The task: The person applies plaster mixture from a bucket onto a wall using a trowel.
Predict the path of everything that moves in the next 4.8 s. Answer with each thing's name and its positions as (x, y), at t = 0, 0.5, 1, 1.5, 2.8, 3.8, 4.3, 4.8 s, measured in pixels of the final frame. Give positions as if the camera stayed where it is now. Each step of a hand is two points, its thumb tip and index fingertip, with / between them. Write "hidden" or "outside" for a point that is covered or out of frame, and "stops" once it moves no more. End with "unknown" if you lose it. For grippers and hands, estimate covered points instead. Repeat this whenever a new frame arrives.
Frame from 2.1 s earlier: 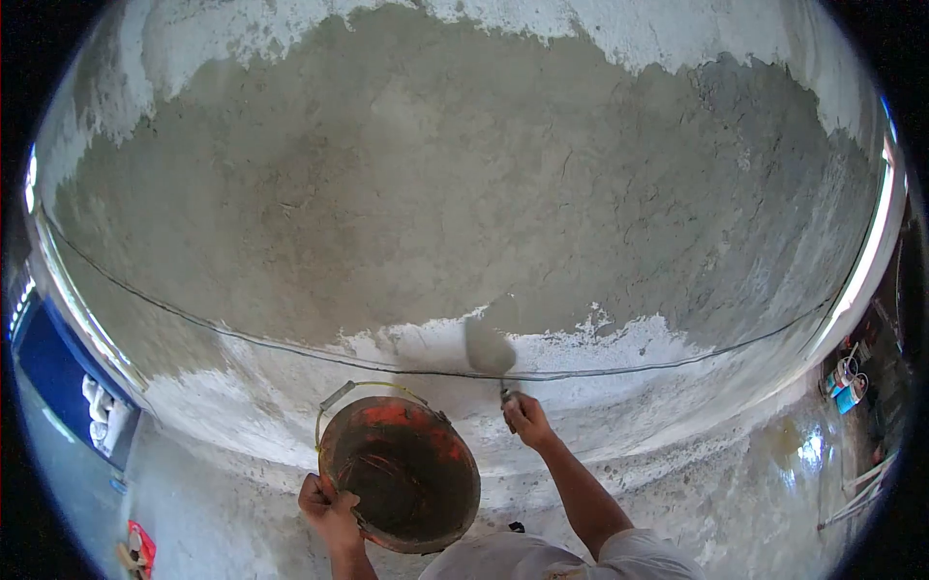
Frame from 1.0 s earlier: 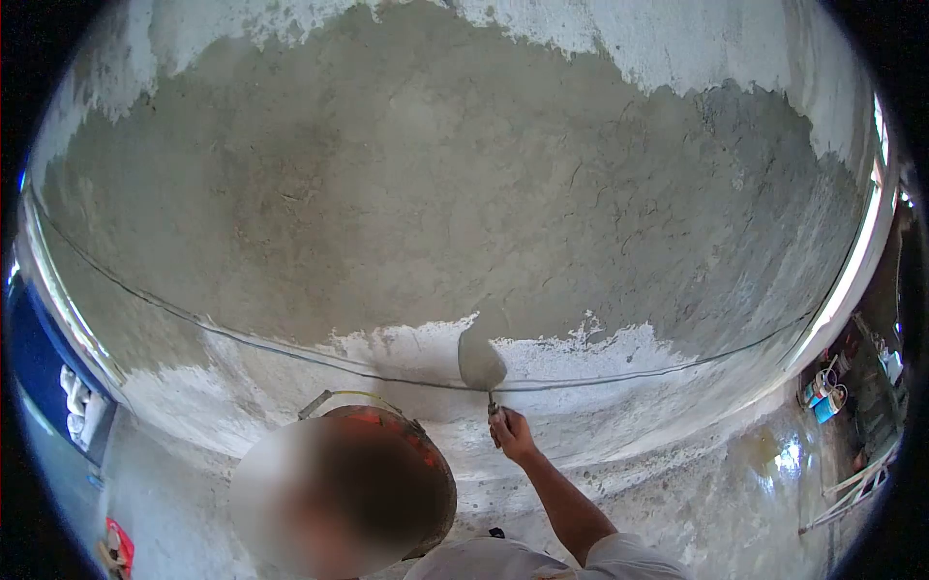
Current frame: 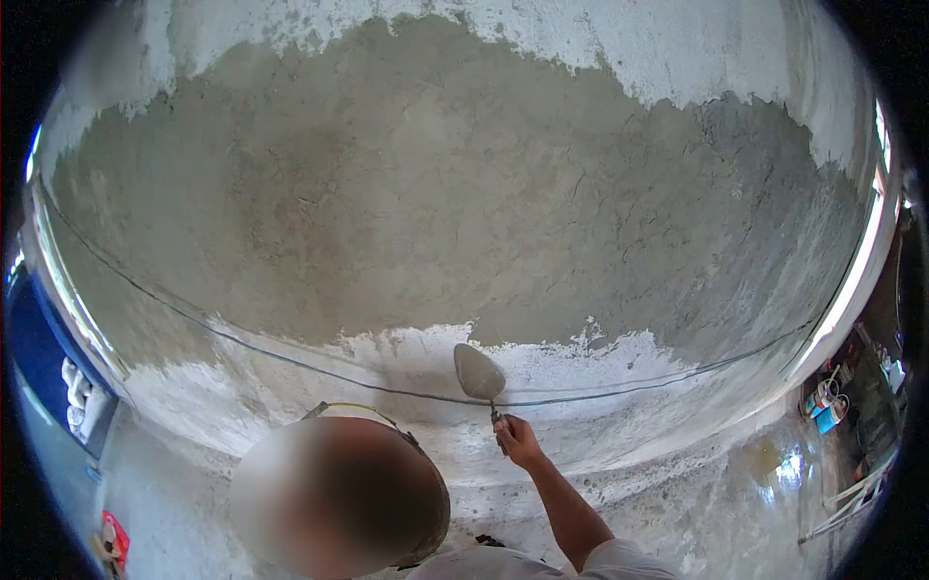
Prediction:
orange plaster bucket with wire handle: (373, 490) (400, 482) (417, 480) (373, 475) (368, 478) (355, 487) (347, 492) (349, 498)
pointed metal trowel: (480, 380) (472, 447) (422, 460) (395, 500) (497, 367) (449, 372) (474, 382) (444, 370)
left hand: (333, 518)/(307, 517) (354, 506)/(335, 505) (375, 511)/(360, 514) (345, 498)/(330, 502) (322, 492)/(303, 493) (309, 505)/(290, 505) (304, 509)/(285, 510) (304, 517)/(284, 516)
right hand: (495, 424)/(498, 435) (520, 477)/(526, 461) (483, 464)/(482, 456) (419, 505)/(416, 495) (492, 427)/(491, 435) (450, 435)/(463, 435) (470, 440)/(482, 442) (450, 430)/(460, 428)

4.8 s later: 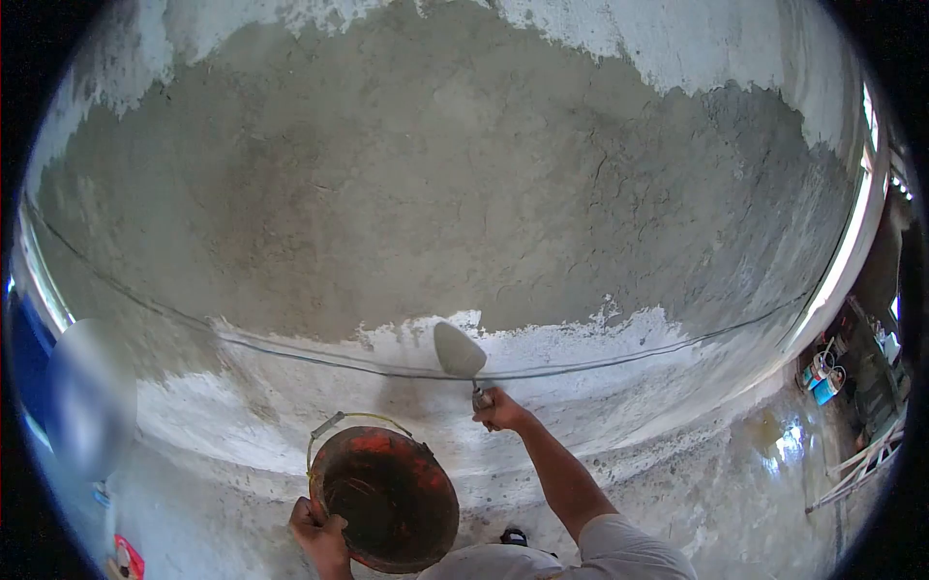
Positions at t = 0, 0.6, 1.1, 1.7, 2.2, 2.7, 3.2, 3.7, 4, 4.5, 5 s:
orange plaster bucket with wire handle: (383, 499) (371, 504) (372, 503) (378, 503) (390, 502) (390, 501) (388, 497) (367, 490) (359, 488) (363, 486) (395, 482)
pointed metal trowel: (462, 358) (513, 330) (520, 329) (494, 356) (561, 288) (567, 254) (578, 270) (438, 448) (401, 488) (391, 511) (405, 511)
left hand: (338, 524)/(317, 526) (332, 532)/(309, 532) (331, 530)/(305, 529) (339, 527)/(317, 527) (349, 525)/(329, 528) (350, 526)/(334, 531) (348, 524)/(329, 527) (335, 510)/(318, 511) (331, 506)/(312, 505) (326, 504)/(312, 505) (361, 510)/(344, 512)
right hand: (471, 418)/(482, 415) (496, 399)/(506, 398) (494, 402)/(505, 403) (516, 409)/(530, 400) (593, 345)/(602, 341) (601, 314)/(616, 303) (613, 322)/(625, 313) (473, 500)/(484, 488) (443, 526)/(449, 511) (430, 537)/(436, 522) (433, 519)/(443, 513)

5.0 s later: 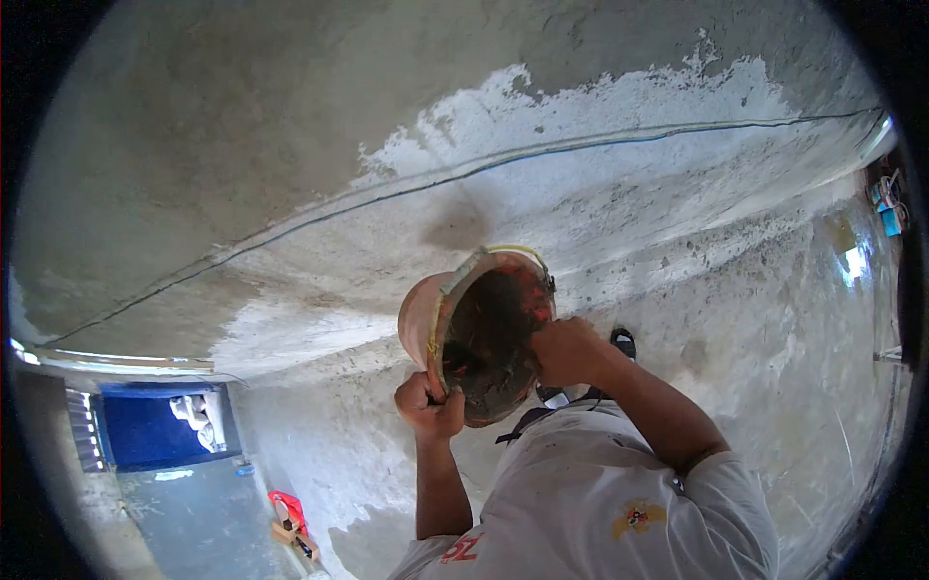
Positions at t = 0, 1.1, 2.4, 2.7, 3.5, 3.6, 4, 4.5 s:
orange plaster bucket with wire handle: (482, 336) (541, 299) (495, 344) (495, 345) (495, 352) (491, 351) (474, 366) (434, 379)
pointed metal trowel: (504, 368) (611, 245) (635, 72) (618, 36) (536, 338) (539, 342) (525, 345) (469, 362)
left hand: (452, 388)/(433, 400) (489, 352)/(464, 369) (452, 394)/(433, 409) (452, 394)/(432, 408) (449, 393)/(422, 402) (442, 390)/(421, 400) (431, 395)/(411, 403) (409, 410)/(392, 422)
right hand: (540, 371)/(550, 357) (681, 281)/(679, 241) (727, 110)/(719, 90) (723, 65)/(713, 41) (598, 350)/(585, 339) (604, 356)/(586, 345) (594, 362)/(587, 340) (523, 380)/(519, 363)

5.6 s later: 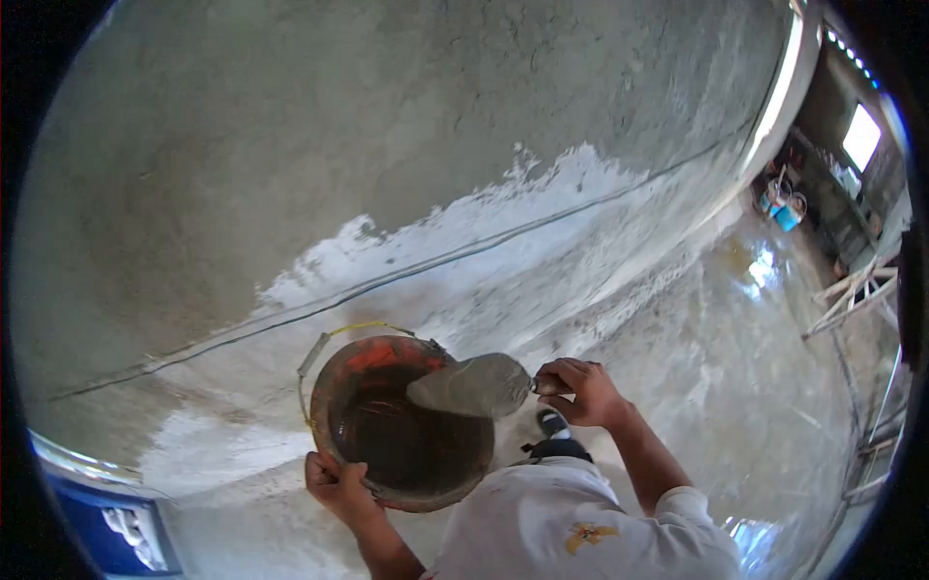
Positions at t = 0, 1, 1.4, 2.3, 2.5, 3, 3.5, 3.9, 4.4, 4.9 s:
orange plaster bucket with wire handle: (402, 423) (480, 383) (459, 401) (469, 407) (473, 405) (518, 367) (533, 350) (505, 357) (485, 370) (523, 340)
pointed metal trowel: (486, 386) (532, 187) (529, 184) (528, 218) (529, 169) (547, 278) (528, 321) (508, 383) (517, 311) (559, 215)
left hand: (357, 468)/(335, 476) (463, 448)/(444, 466) (437, 463)/(416, 479) (451, 465)/(423, 479) (450, 459)/(428, 474) (495, 415)/(482, 435) (520, 405)/(516, 418) (500, 397)/(497, 407) (466, 433)/(452, 452) (505, 402)/(489, 419)
right hand: (546, 400)/(545, 375) (562, 239)/(571, 245) (558, 237)/(562, 250) (558, 257)/(563, 262) (555, 222)/(556, 229) (597, 298)/(596, 285) (562, 299)/(553, 289) (542, 376)/(520, 367) (570, 310)/(565, 287) (598, 255)/(595, 240)

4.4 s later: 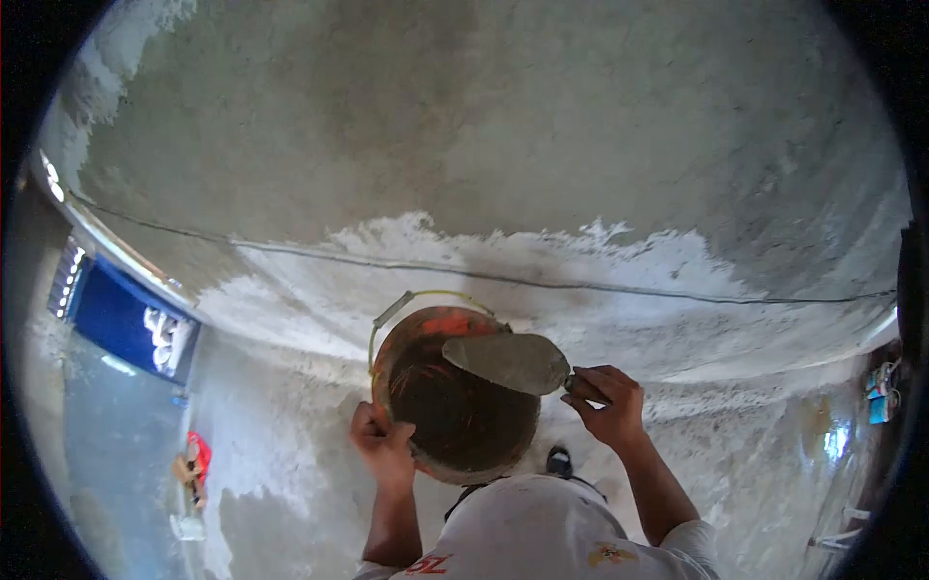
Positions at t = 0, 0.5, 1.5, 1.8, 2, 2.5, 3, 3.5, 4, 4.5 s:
orange plaster bucket with wire handle: (456, 394) (501, 392) (444, 408) (430, 408) (426, 409) (425, 412) (434, 415) (440, 413) (484, 411) (488, 417)
pointed metal trowel: (520, 364) (634, 293) (580, 259) (640, 271) (632, 258) (642, 275) (529, 278) (537, 283) (544, 392) (523, 411)
left hand: (405, 429)/(381, 435) (445, 430)/(420, 433) (394, 441)/(368, 441) (378, 440)/(353, 440) (380, 437)/(353, 437) (379, 440)/(355, 443) (387, 445)/(359, 445) (394, 437)/(369, 436) (430, 433)/(412, 439) (438, 447)/(420, 454)
right hand: (570, 394)/(577, 370) (646, 355)/(654, 338) (592, 317)/(591, 326) (636, 323)/(625, 336) (630, 317)/(617, 334) (631, 334)/(616, 345) (544, 327)/(545, 339) (554, 330)/(564, 337) (610, 408)/(613, 397) (579, 399)/(580, 389)

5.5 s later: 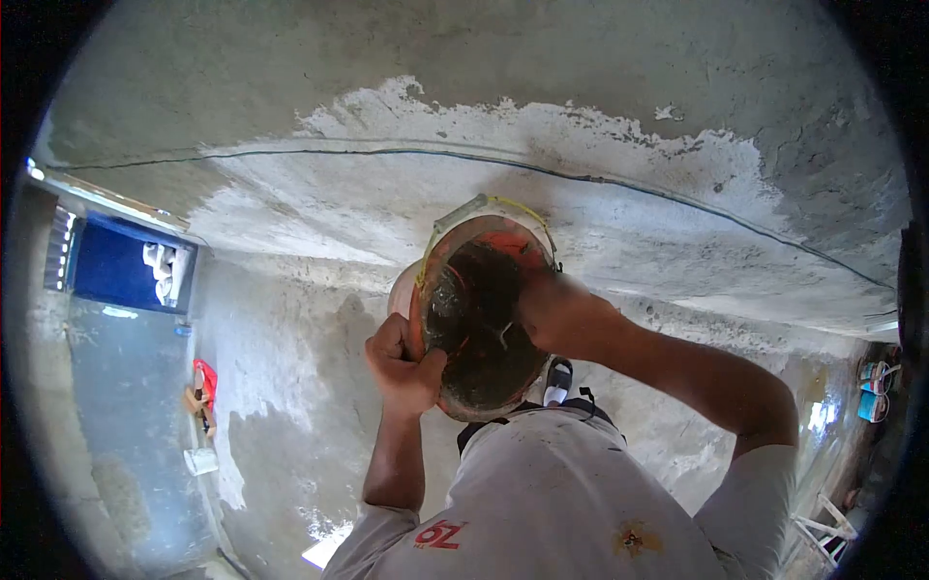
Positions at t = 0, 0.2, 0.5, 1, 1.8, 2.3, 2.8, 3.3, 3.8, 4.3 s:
orange plaster bucket with wire handle: (476, 318) (479, 322) (473, 324) (519, 336) (487, 339) (493, 344) (491, 351) (472, 340) (482, 330) (488, 321)
pointed metal trowel: (493, 322) (489, 346) (477, 311) (625, 257) (664, 172) (639, 155) (644, 151) (545, 318) (513, 303) (491, 342)
left hand: (429, 353)/(407, 356) (430, 353)/(411, 360) (420, 366)/(400, 372) (450, 366)/(422, 371) (425, 377)/(394, 380) (433, 384)/(400, 382) (438, 389)/(403, 391) (414, 377)/(386, 385) (416, 375)/(385, 380) (434, 365)/(410, 370)
right hand: (548, 321)/(541, 309) (529, 351)/(513, 334) (543, 341)/(536, 312) (651, 332)/(671, 305) (665, 237)/(659, 241) (646, 221)/(648, 224) (652, 221)/(660, 228) (633, 321)/(641, 299) (568, 289)/(565, 273) (531, 344)/(524, 327)

